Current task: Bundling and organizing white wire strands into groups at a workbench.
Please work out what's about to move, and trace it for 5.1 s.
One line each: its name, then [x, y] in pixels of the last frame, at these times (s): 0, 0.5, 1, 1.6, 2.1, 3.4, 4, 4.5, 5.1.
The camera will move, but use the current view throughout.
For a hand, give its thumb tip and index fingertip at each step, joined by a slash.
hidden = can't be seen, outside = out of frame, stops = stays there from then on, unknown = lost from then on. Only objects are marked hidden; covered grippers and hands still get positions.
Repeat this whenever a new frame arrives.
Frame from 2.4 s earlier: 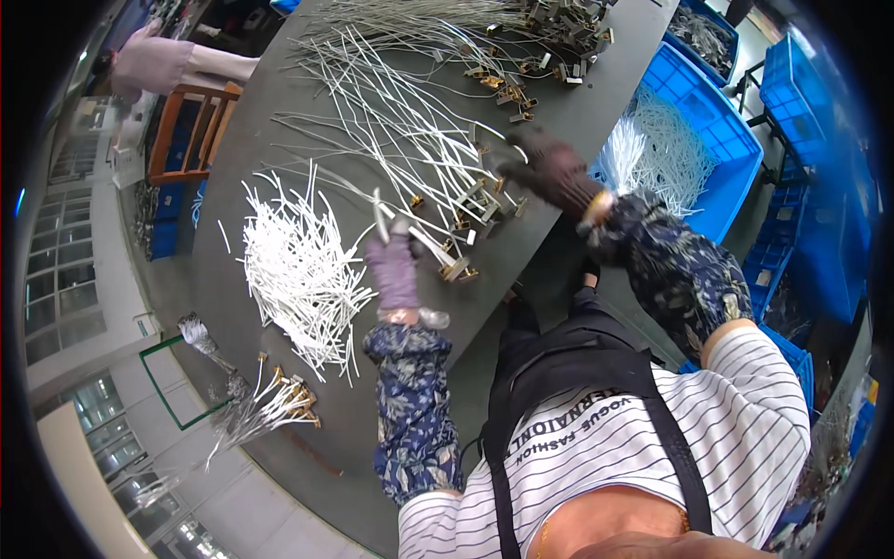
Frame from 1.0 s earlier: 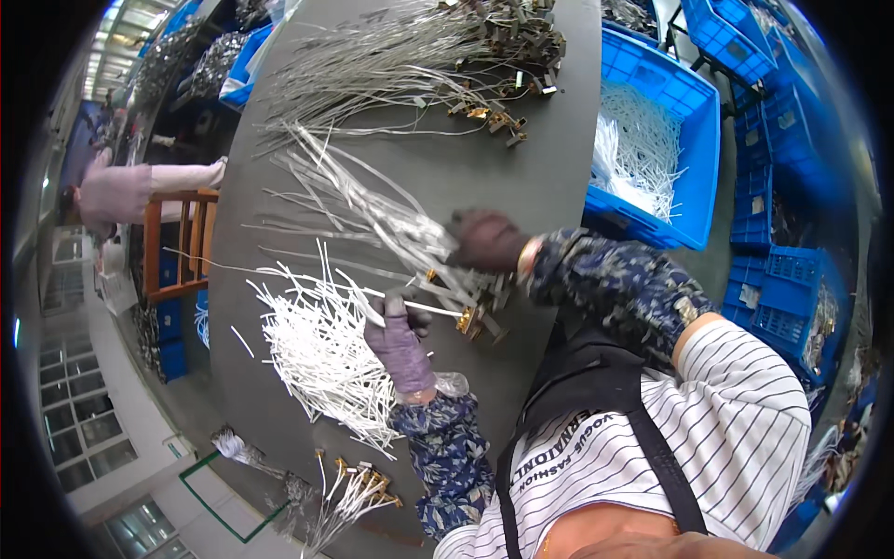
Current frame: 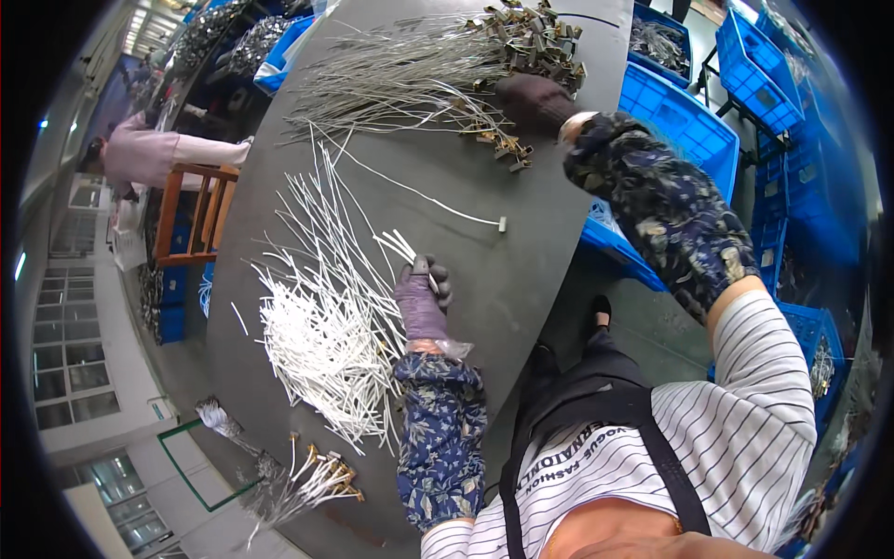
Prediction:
few white sleeves: [405, 252] [486, 223] [371, 184] [400, 224] [436, 216] [504, 160] [392, 184] [460, 214] [458, 208]
wire with brass connector: hidden [548, 238] [610, 259] [566, 250] [471, 160] stops
wire with brass connector: hidden hidden hidden hidden hidden [607, 248] [581, 269] [551, 243] [418, 168]
left hand: [423, 257]/[431, 259] [498, 216]/[513, 212] [393, 178]/[405, 174] [445, 219]/[461, 222] [465, 225]/[465, 232] [538, 189]/[544, 192] [420, 185]/[426, 183] [514, 214]/[528, 211] [483, 227]/[489, 230]
right hand: [514, 114]/[506, 105] [640, 339]/[628, 334] [694, 349]/[696, 352] [658, 313]/[657, 313] [514, 164]/[531, 148] [689, 352]/[688, 354] [689, 359]/[691, 361] [661, 332]/[661, 335] [527, 182]/[516, 159]

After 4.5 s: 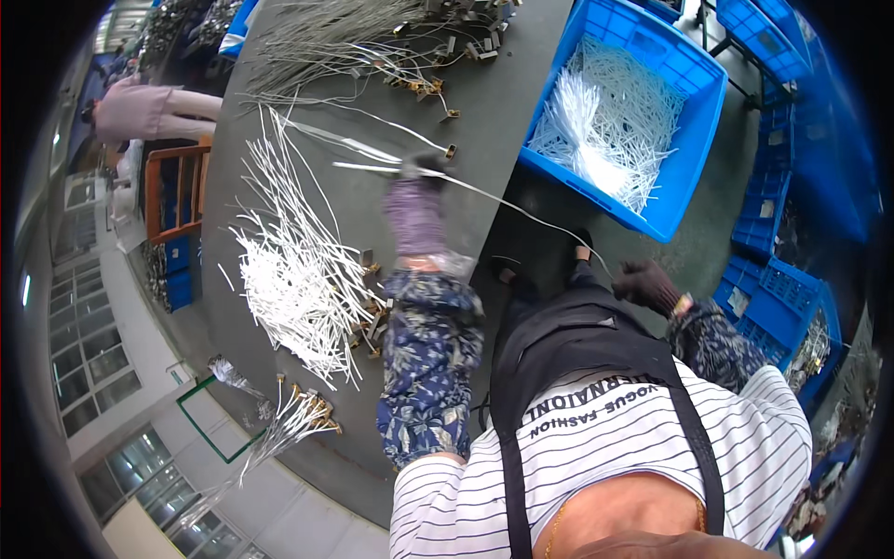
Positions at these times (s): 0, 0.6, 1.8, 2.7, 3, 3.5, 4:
few white sleeves: [372, 168] [391, 156] [367, 115] hidden hidden hidden hidden
wire with brass connector: [468, 187] [346, 128] [337, 142] stops
wire with metal connector: hidden hidden [516, 199] [354, 150] stops
left hand: [427, 162]/[444, 156] [414, 173]/[423, 174] [389, 118]/[396, 114] [425, 168]/[435, 167] [403, 182]/[394, 177] [516, 307]/[515, 302] [514, 268]/[512, 274]
right hand: [617, 281]/[618, 284] [464, 122]/[451, 101] [662, 325]/[667, 325] [478, 209]/[478, 202] [519, 245]/[522, 226] [556, 320]/[557, 315] [579, 289]/[580, 286]

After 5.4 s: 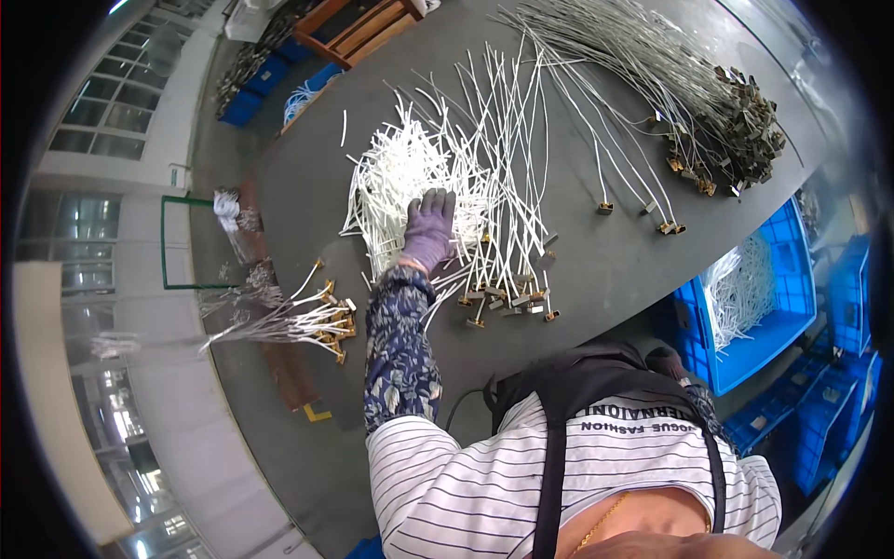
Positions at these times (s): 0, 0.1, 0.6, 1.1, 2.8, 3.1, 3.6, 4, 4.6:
thick handful of white sleeves: hidden hidden hidden [387, 219] [342, 252] [426, 219] [520, 186] [497, 180] [667, 176]
wire with brass connector: [629, 140] [629, 140] [629, 140] [629, 140] [629, 140] [629, 140] [602, 119] [585, 109] hidden
wire with metal connector: [617, 161] [617, 161] [617, 161] [617, 161] [617, 161] [617, 161] [578, 125] [549, 119] hidden
left hand: [453, 238]/[450, 199] [455, 232]/[455, 191] [407, 222]/[399, 204] [371, 202]/[382, 199] [358, 239]/[365, 246] [462, 215]/[468, 211] [544, 201]/[544, 207] [509, 197]/[499, 203] [681, 179]/[687, 188]
right hand: [649, 359]/[649, 362] [643, 350]/[644, 351] [642, 353]/[644, 350] [640, 274]/[638, 266] [386, 187]/[392, 162] [482, 198]/[472, 202] [625, 211]/[635, 199] [680, 185]/[699, 166] [704, 282]/[698, 284]

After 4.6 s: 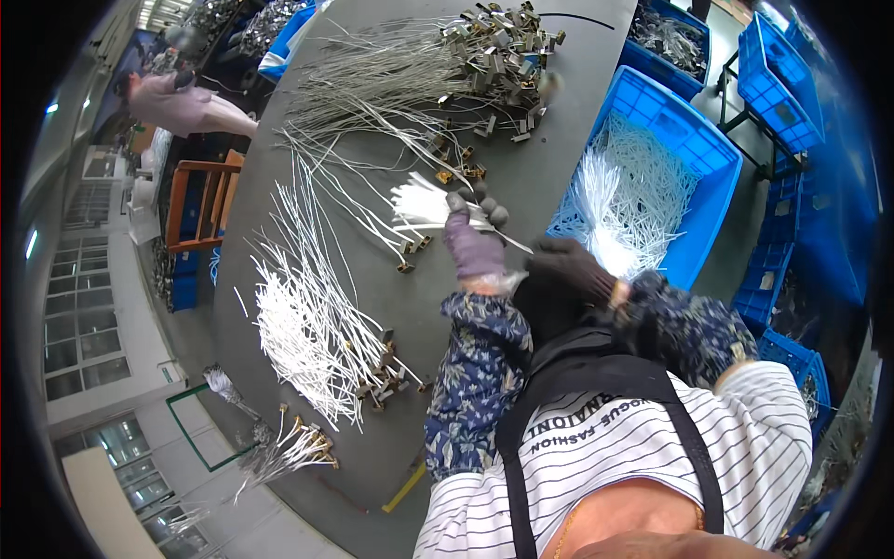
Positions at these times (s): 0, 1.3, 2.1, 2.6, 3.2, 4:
thick handful of white sleeves: [433, 205] [497, 221] [378, 226] [417, 149] [436, 209] [338, 229]
wire with metal connector: [433, 175] [488, 218] hidden hidden hidden hidden
wire with metal connector: hidden hidden hidden [499, 187] [555, 254] hidden
left hand: [447, 197]/[463, 195] [504, 226]/[488, 219] [410, 228]/[419, 234] [442, 162]/[440, 169] [464, 195]/[474, 194] [360, 209]/[366, 209]
right hand: [533, 261]/[534, 263] [636, 297]/[637, 304] [490, 178]/[492, 165] [618, 296]/[619, 301] [678, 339]/[679, 344] [675, 333]/[676, 337]

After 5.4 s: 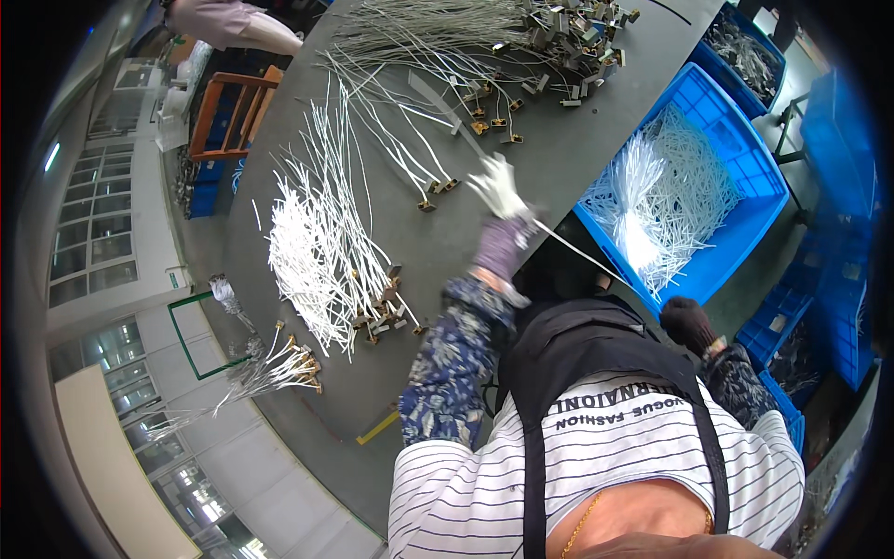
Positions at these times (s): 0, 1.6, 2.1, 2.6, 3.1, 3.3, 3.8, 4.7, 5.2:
thick handful of white sleeves: [500, 191] [426, 167] [496, 129] [394, 98] [522, 158] [406, 150] [400, 169] [358, 120] [392, 145]
wire with metal connector: [524, 212] [446, 121] hidden hidden hidden hidden hidden hidden hidden
wire with brass connector: hidden hidden [572, 197] [554, 197] [541, 181] [507, 198] [437, 130] [437, 130] hidden
left hand: [535, 209]/[538, 208] [451, 167]/[464, 171] [522, 126]/[534, 132] [426, 82]/[433, 85] [548, 162]/[553, 162] [465, 149]/[475, 153] [431, 173]/[434, 181] [384, 102]/[395, 102] [422, 136]/[432, 137]
right hand: [665, 316]/[664, 319] [531, 135]/[534, 132] [664, 326]/[666, 324] [678, 337]/[682, 344] [661, 320]/[666, 327] [642, 302]/[644, 302] [473, 136]/[483, 112] [659, 327]/[657, 335] [669, 335]/[669, 342]

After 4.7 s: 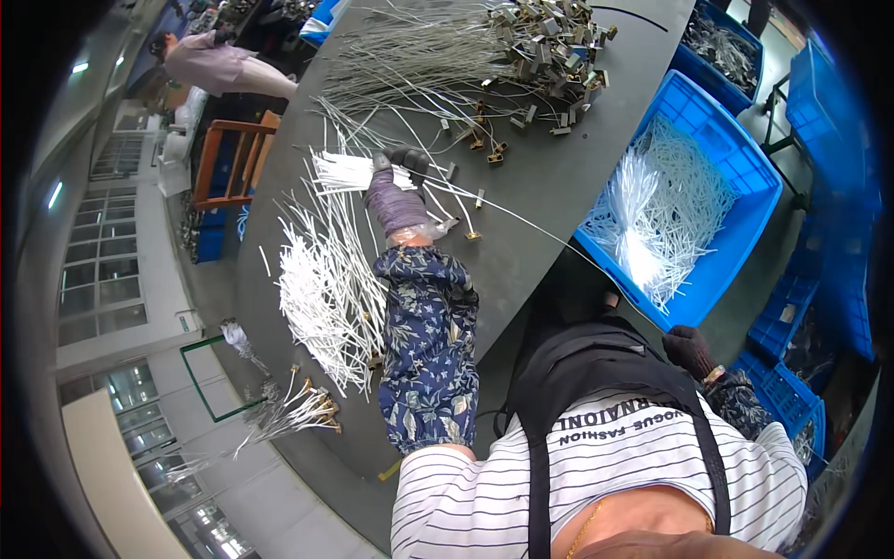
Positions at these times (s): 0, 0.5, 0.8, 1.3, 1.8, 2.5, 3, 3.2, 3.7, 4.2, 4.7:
thick handful of white sleeves: [353, 172] [389, 194] [392, 196] [504, 218] [464, 214] [503, 201] [454, 202] [387, 185] [510, 207] [457, 209] [415, 210]
wire with brass connector: [538, 228] [545, 241] [545, 248] [482, 189] [429, 186] [425, 173] [425, 173] [425, 173] [425, 173] hidden hidden
wire with metal connector: hidden hidden hidden hidden hidden [490, 129] [549, 241] [557, 249] [543, 227] [420, 171] hidden
left hand: [377, 153]/[387, 152] [416, 182]/[426, 182] [414, 183]/[424, 186] [529, 222]/[531, 221] [474, 228]/[471, 231] [526, 192]/[536, 191] [483, 188]/[493, 189] [414, 167]/[428, 164] [531, 218]/[533, 212] [479, 226]/[476, 229] [440, 200]/[455, 199]
right hand: [666, 339]/[666, 347] [677, 345]/[678, 351] [672, 345]/[672, 350] [625, 308]/[623, 312] [494, 221]/[499, 206] [539, 198]/[542, 195] [665, 331]/[668, 341] [688, 342]/[688, 353] [663, 316]/[665, 328] [493, 233]/[496, 209] [513, 196]/[512, 192]

